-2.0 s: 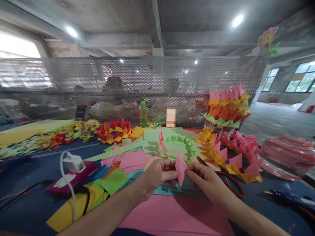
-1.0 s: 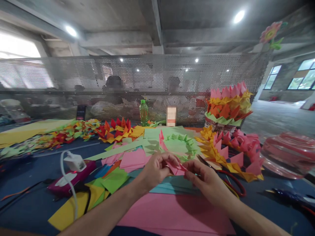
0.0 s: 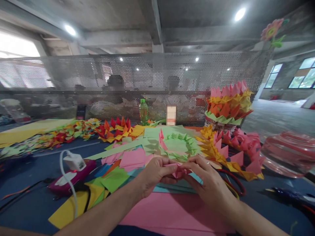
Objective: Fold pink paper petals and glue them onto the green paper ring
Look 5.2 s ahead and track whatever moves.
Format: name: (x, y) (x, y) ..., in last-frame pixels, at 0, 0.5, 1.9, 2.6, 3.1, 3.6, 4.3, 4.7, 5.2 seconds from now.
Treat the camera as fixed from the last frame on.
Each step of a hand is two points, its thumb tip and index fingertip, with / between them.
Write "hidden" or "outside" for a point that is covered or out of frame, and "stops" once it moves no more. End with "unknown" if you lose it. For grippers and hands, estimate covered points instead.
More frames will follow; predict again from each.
folded pink paper petal: (178, 171) (178, 172) (177, 175) (177, 175) (176, 174) (176, 172) (182, 163) (176, 173) (174, 172)
left hand: (184, 166)/(184, 171) (186, 171)/(184, 175) (187, 181)/(186, 177) (189, 185)/(185, 176) (185, 182)/(182, 173) (181, 180)/(178, 174) (171, 157)/(170, 154) (185, 182)/(184, 180) (182, 166)/(177, 176)
right hand: (186, 173)/(179, 170) (185, 174)/(185, 180) (188, 177)/(187, 182) (186, 178)/(185, 172) (189, 179)/(185, 172) (188, 178)/(189, 174) (186, 169)/(190, 167) (184, 179)/(178, 170) (177, 183)/(187, 193)

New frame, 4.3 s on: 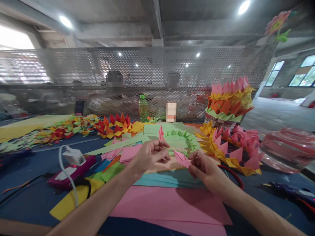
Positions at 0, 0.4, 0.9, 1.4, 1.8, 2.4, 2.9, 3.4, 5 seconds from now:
folded pink paper petal: (182, 159) (176, 168) (174, 167) (174, 167) (173, 168) (173, 168) (174, 165) (169, 159) (161, 148)
dark blue hot glue gun: (289, 191) (289, 191) (289, 191) (289, 191) (289, 191) (289, 191) (289, 191) (289, 191) (305, 146)
left hand: (172, 152)/(170, 149) (185, 176)/(184, 175) (182, 161)/(177, 171) (179, 152)/(174, 170) (178, 151)/(176, 167) (175, 151)/(174, 165) (180, 158)/(175, 167) (176, 152)/(173, 163) (163, 142)/(165, 142)
right hand: (186, 164)/(190, 163) (184, 174)/(178, 166) (177, 178)/(187, 188) (177, 177)/(188, 187) (177, 179)/(187, 187) (176, 180)/(186, 187) (176, 177)/(185, 186) (191, 166)/(188, 168) outside/(301, 176)

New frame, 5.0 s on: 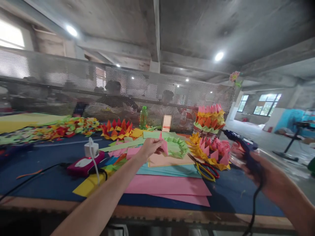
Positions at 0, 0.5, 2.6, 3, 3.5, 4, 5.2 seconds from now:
dark blue hot glue gun: (242, 142) (218, 132) (186, 145) (183, 148) (183, 148) (184, 147) (195, 141)
left hand: (166, 142)/(166, 142) (162, 137)/(163, 137) (164, 151)/(164, 151) (164, 154)/(163, 154) (165, 152)/(165, 150) (166, 151)/(165, 149) (171, 153)/(169, 154)
right hand: (249, 152)/(241, 157) (215, 141)/(215, 143) (184, 150)/(184, 157) (182, 153)/(182, 159) (182, 153)/(183, 159) (182, 152)/(184, 158) (186, 147)/(185, 148)

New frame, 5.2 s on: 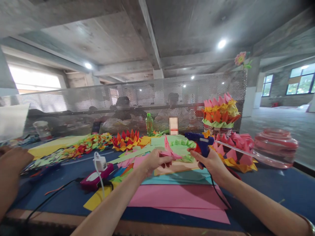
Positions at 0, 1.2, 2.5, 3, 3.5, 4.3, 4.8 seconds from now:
folded pink paper petal: (170, 155) (176, 160) (177, 155) (176, 160) (165, 147) (164, 151) (166, 151)
dark blue hot glue gun: (201, 140) (192, 147) hidden (190, 149) (198, 142) (189, 153) (188, 156)
left hand: (175, 158)/(174, 160) (181, 160)/(180, 163) (174, 152)/(175, 150) (181, 160)/(181, 160) (164, 144)/(166, 143) (164, 146)/(164, 147) (166, 148)/(167, 148)
right hand: (190, 149)/(191, 150) (183, 161)/(187, 160) unknown

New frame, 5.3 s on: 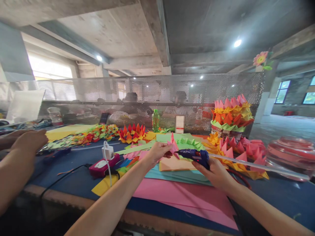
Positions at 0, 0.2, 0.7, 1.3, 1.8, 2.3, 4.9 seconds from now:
folded pink paper petal: (173, 148) (173, 148) (173, 148) (172, 146) (170, 145) (169, 144) (166, 139)
dark blue hot glue gun: (196, 155) (196, 155) (196, 155) (196, 155) (196, 155) (196, 155) outside
left hand: (174, 145)/(174, 146) (175, 145)/(175, 146) (174, 144)/(174, 145) (173, 143)/(173, 143) (171, 141)/(171, 142) (170, 140)/(170, 141) (165, 136)/(166, 136)
right hand: (193, 162)/(193, 166) (193, 162)/(193, 166) (193, 162)/(191, 164) (193, 162)/(193, 166) (193, 162)/(191, 162) (193, 162)/(192, 163) (285, 187)/(283, 183)

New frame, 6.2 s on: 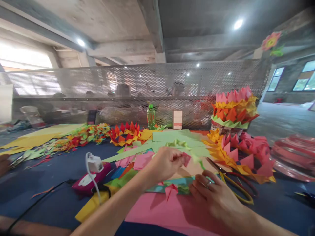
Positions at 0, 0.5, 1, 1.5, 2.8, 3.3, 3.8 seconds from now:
folded pink paper petal: (186, 159) (184, 173) (186, 179) (186, 180) (186, 183) stops
green paper ring: (180, 167) (184, 163) (185, 163) (186, 163) (183, 167) stops
left hand: (187, 158)/(187, 170) (187, 173)/(182, 187) (189, 177)/(192, 189) (188, 180)/(192, 193) (192, 181)/(190, 198) stops
right hand: (196, 186)/(191, 188) (199, 194)/(191, 195) (197, 193)/(191, 198) (197, 192)/(190, 196) (194, 187)/(197, 195) (189, 187)/(195, 194) (188, 187)/(195, 195)

